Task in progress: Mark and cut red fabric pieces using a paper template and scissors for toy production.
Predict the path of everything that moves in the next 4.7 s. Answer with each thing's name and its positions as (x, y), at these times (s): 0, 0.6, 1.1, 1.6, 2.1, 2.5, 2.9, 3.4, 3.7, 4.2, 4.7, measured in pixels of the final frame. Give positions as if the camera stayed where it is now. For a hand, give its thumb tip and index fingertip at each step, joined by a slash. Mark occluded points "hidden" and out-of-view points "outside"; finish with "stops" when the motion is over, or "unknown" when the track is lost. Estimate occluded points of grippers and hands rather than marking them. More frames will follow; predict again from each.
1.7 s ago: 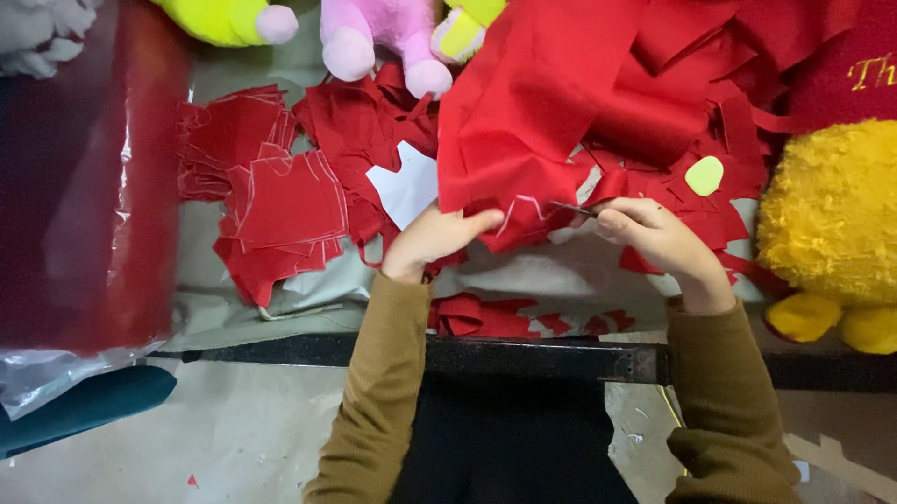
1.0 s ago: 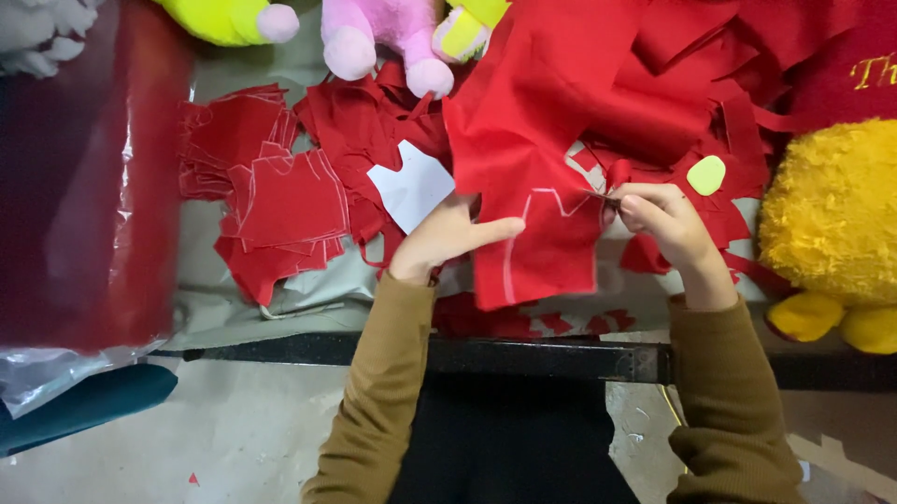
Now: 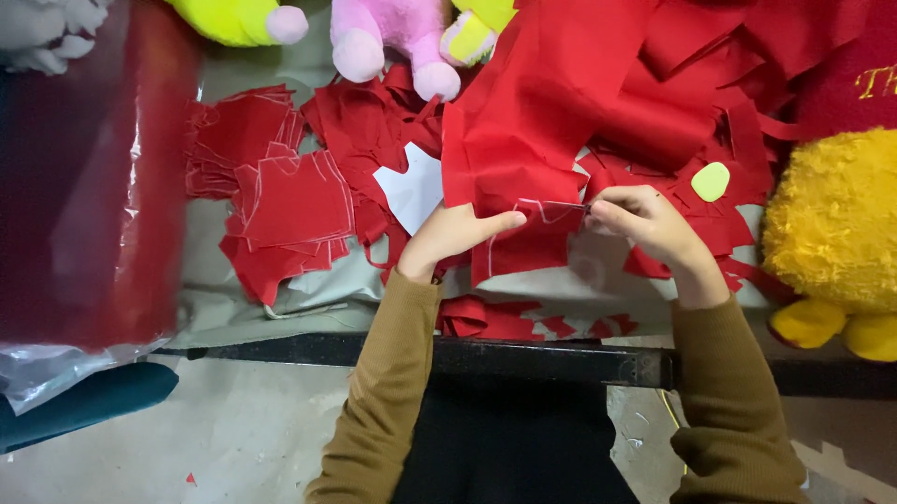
right hand: (589, 205)/(585, 226) (589, 204)/(584, 218) (591, 209)/(586, 221) (590, 206)/(588, 221) (593, 210)/(594, 224) (586, 213)/(585, 232) (566, 211)/(567, 231) (575, 212)/(576, 230) (574, 212)/(575, 230) (575, 212)/(579, 231) (584, 213)/(588, 233)

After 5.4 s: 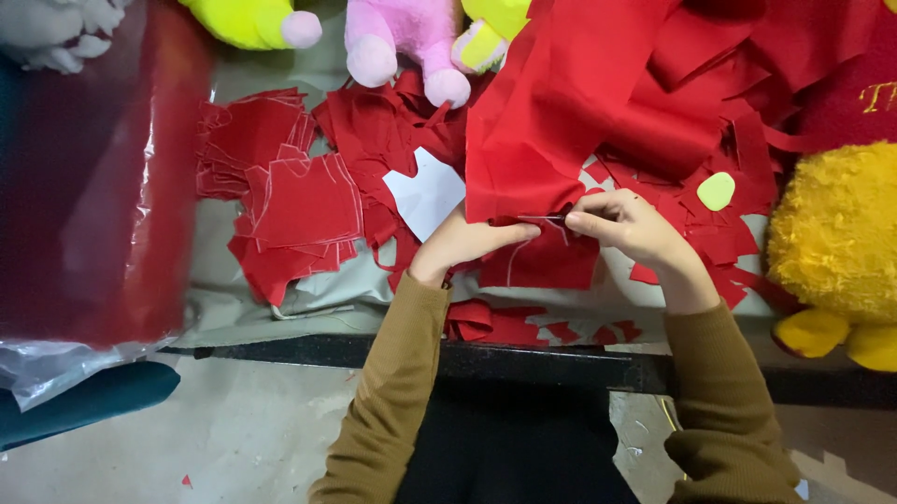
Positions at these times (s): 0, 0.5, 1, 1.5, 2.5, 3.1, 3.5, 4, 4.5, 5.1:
black thread snips: (561, 217) (564, 220) (575, 205) (578, 217) (557, 207) (558, 209) (586, 192) (585, 198) (612, 183) (677, 155)
chalk-outlined red fabric piece: (541, 256) (543, 258) (530, 249) (534, 247) (538, 247) (539, 247) (533, 239) (499, 252) (527, 228) (576, 214)
large red fabric sheet: (576, 94) (577, 94) (583, 90) (581, 89) (588, 85) (590, 84) (588, 84) (591, 73) stops
left hand: (554, 227)/(522, 180) (554, 231)/(526, 180) (529, 216)/(489, 161) (513, 199)/(518, 165) (533, 223)/(541, 166) (533, 227)/(541, 167) (521, 211)/(516, 134) (526, 223)/(493, 113) (508, 200)/(476, 110) (504, 194)/(486, 128)
right hand: (566, 221)/(569, 237) (572, 225)/(578, 240) (583, 208)/(588, 226) (583, 220)/(584, 228) (564, 210)/(567, 228) (563, 216)/(570, 233) (601, 197)/(598, 217) (559, 230)/(585, 223) (573, 213)/(596, 208) (626, 186)/(656, 186)

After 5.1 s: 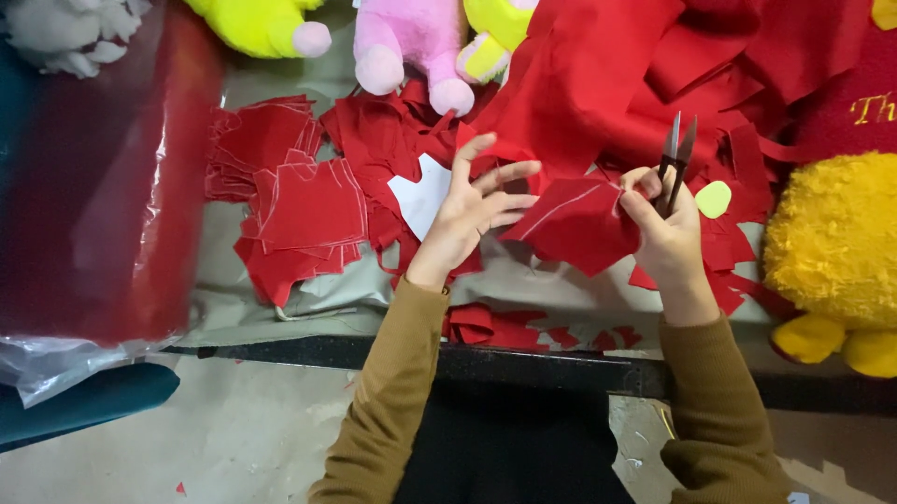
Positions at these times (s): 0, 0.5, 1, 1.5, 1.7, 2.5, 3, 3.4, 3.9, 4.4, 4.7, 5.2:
black thread snips: (673, 165) (673, 166) (686, 170) (702, 166) (691, 167) (620, 189) (630, 184) (626, 189) (602, 205) (566, 230) stops
chalk-outlined red fabric piece: (575, 221) (556, 190) (568, 215) (579, 213) (570, 212) (515, 181) (525, 183) (545, 203) (522, 182) (502, 175) (511, 177) (509, 179)
left hand: (505, 200)/(488, 137) (511, 189)/(474, 144) (532, 201)/(537, 185) (523, 205)/(572, 207) (559, 228)/(579, 216) (531, 199)/(514, 175) (529, 205)/(520, 182) (540, 202)/(527, 194) (544, 209)/(522, 172) (532, 203)/(502, 165) (539, 211)/(510, 171) (549, 212)/(513, 169)
right hand: (623, 195)/(653, 195) (624, 199)/(652, 196) (629, 196)/(660, 195) (647, 182)/(672, 190) (637, 183)/(661, 189) (620, 204)/(601, 189) (624, 206)/(607, 193) (599, 201)/(602, 199) (607, 207)/(584, 215) (569, 231)/(550, 236) (572, 231)/(551, 240) (572, 229)/(557, 241)

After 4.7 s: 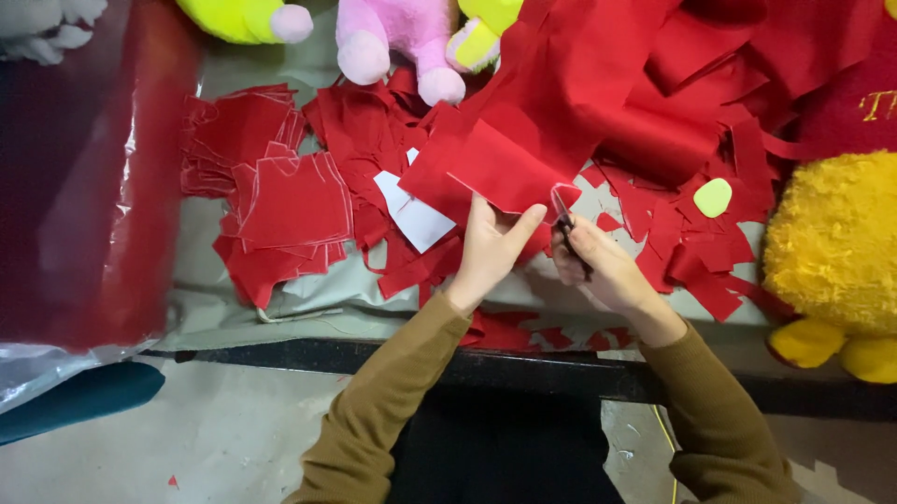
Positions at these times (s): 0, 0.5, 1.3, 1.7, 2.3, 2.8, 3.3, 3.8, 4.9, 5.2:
chalk-outlined red fabric piece: (510, 174) (508, 176) (509, 177) (511, 176) (513, 174) (515, 174) (518, 176) (521, 177) (526, 178) (531, 185)
left hand: (539, 210)/(509, 168) (550, 212)/(512, 165) (551, 213)/(509, 165) (552, 215)/(513, 167) (551, 213)/(515, 168) (550, 218)/(525, 174) (553, 222)/(534, 181) (560, 222)/(547, 188) (556, 226)/(546, 195) (471, 174)/(510, 184)

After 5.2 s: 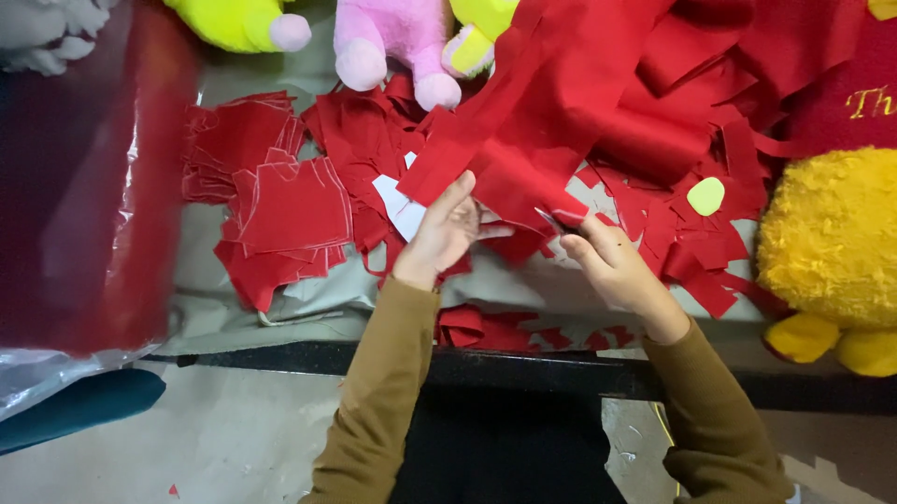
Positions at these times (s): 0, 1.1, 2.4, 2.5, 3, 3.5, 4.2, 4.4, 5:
chalk-outlined red fabric piece: (524, 188) (528, 208) (534, 191) (535, 190) (533, 180) (527, 178) (530, 180) stops
left hand: (465, 178)/(504, 187) (533, 229)/(514, 197) (558, 215)/(522, 176) (558, 218)/(521, 176) (561, 221)/(519, 180) (552, 209)/(508, 166) (555, 216)/(519, 171) stops
right hand: (565, 233)/(557, 230) (565, 239)/(556, 253) (573, 236)/(555, 238) (574, 238)/(553, 233) (575, 233)/(553, 229) (572, 236)/(550, 232) (571, 236)/(556, 243) stops

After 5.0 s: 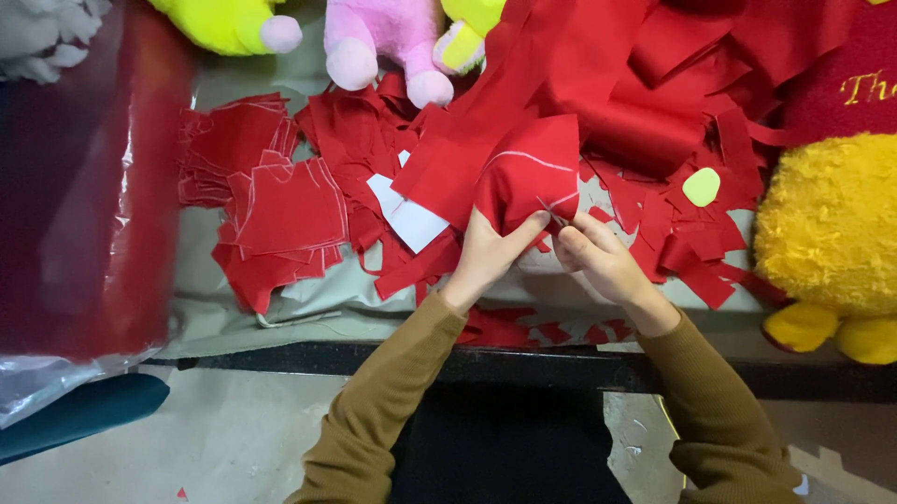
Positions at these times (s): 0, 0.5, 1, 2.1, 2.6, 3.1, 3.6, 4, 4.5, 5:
black thread snips: (556, 218) (558, 215) (568, 210) (558, 215) (558, 213) (562, 207) (566, 201) (579, 198) (549, 233) (548, 233)
chalk-outlined red fabric piece: (528, 176) (530, 178) (521, 204) (517, 205) (512, 205) (510, 212) (514, 214) (537, 215) (529, 262) (514, 258)
left hand: (549, 209)/(512, 166) (553, 216)/(518, 174) (520, 178)/(510, 182) (548, 202)/(531, 200) (541, 211)/(522, 191) (545, 218)/(531, 198) (552, 213)/(536, 198) (508, 188)/(452, 137) (527, 217)/(547, 174) (526, 221)/(523, 212)
right hand: (564, 229)/(549, 236) (567, 225)/(549, 230) (576, 223)/(556, 231) (567, 228)/(550, 230) (565, 225)/(555, 233) (567, 222)/(559, 237) (570, 217)/(565, 234) (587, 215)/(570, 225) (556, 241)/(544, 254) (555, 239)/(548, 256)

